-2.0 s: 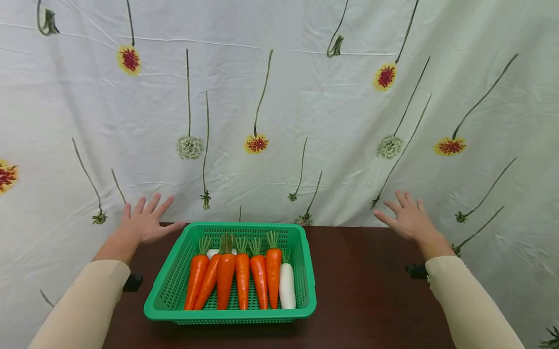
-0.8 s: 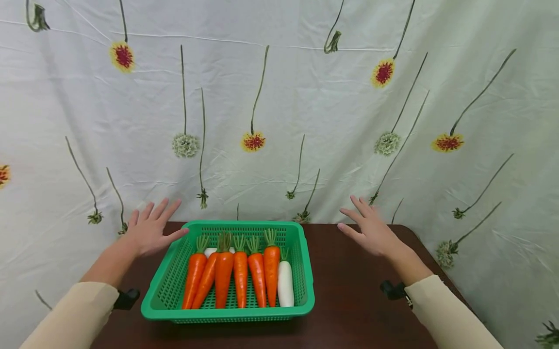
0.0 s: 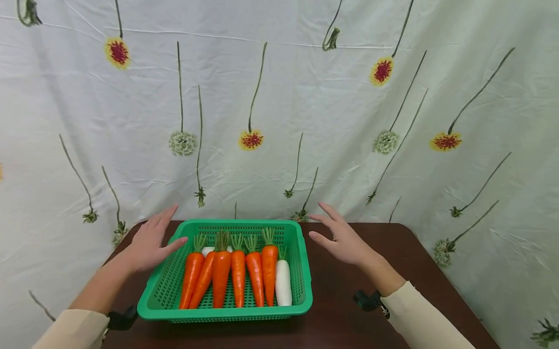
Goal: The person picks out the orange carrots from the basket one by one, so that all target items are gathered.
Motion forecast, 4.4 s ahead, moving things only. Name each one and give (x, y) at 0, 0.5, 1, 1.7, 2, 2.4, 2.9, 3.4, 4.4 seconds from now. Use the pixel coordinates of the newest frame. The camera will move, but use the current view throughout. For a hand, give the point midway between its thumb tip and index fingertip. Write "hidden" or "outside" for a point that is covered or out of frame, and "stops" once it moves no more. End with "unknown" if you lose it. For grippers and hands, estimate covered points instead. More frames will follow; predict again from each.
left hand: (172, 222) (169, 228) (162, 236) (158, 249) (157, 251) (156, 252) (154, 254) stops
right hand: (298, 225) (280, 228) (268, 226) (252, 227) (252, 229) (253, 236) (252, 249) (254, 254) (253, 248)

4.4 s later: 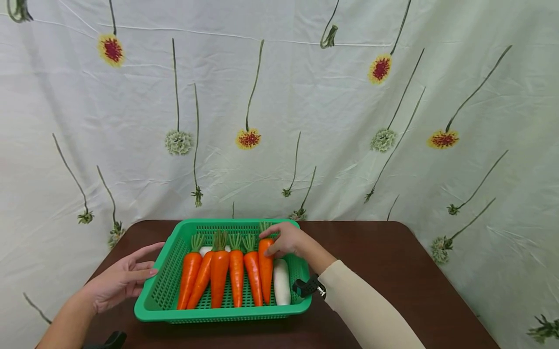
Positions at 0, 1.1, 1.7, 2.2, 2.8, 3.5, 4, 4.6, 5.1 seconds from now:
orange carrot: (266, 264) (280, 244) (297, 236) (310, 238) (318, 246) (323, 261) (324, 274) stops
right hand: (251, 247) (270, 224) (291, 215) (305, 216) (310, 225) (311, 241) (311, 254) (312, 257) (314, 258)

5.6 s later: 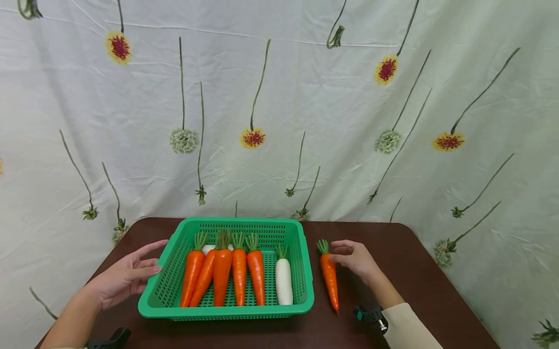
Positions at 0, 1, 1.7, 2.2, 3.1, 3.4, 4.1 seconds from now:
right hand: (319, 251) (294, 234) (275, 233) (260, 234) (243, 246) (242, 252) (241, 256)

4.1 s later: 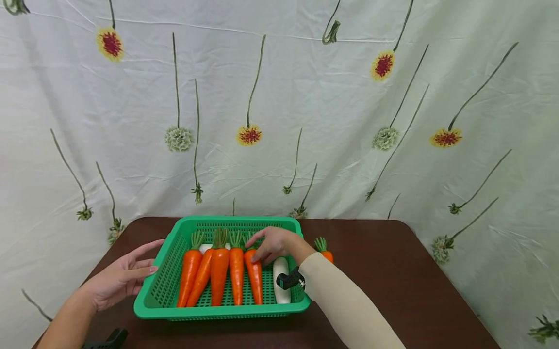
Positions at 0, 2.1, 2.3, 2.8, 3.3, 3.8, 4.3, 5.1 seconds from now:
orange carrot: (254, 272) (256, 267) (256, 267) (257, 257) (269, 254) (280, 251) (297, 249) (329, 254)
right hand: (238, 255) (237, 249) (236, 248) (239, 237) (252, 231) (265, 228) (283, 226) (317, 232)

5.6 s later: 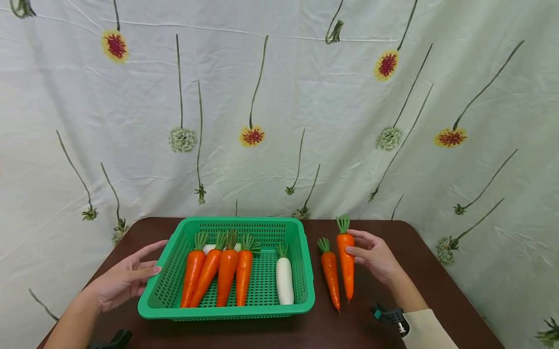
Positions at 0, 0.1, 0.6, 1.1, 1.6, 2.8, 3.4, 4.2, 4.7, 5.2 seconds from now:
orange carrot: (347, 261) (349, 262) (356, 269) (356, 272) (353, 271) (348, 273) (351, 265) stops
right hand: (334, 240) (336, 241) (342, 249) (342, 252) (338, 255) (339, 255) (336, 244) (303, 239) (279, 242) (267, 239)

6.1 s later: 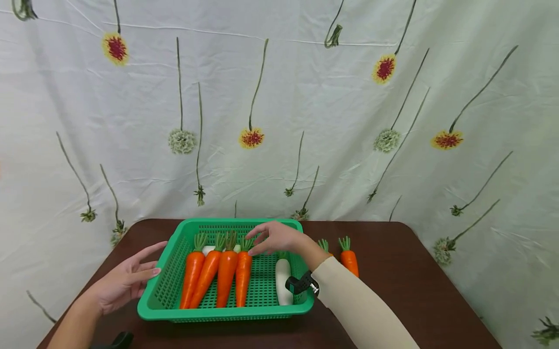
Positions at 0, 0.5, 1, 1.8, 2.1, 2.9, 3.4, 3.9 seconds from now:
orange carrot: (243, 275) (243, 275) (243, 275) (244, 276) (244, 276) (246, 274) (250, 268) (254, 267)
right hand: (238, 247) (234, 254) (231, 258) (231, 261) (232, 260) (232, 257) (237, 249) (239, 247)

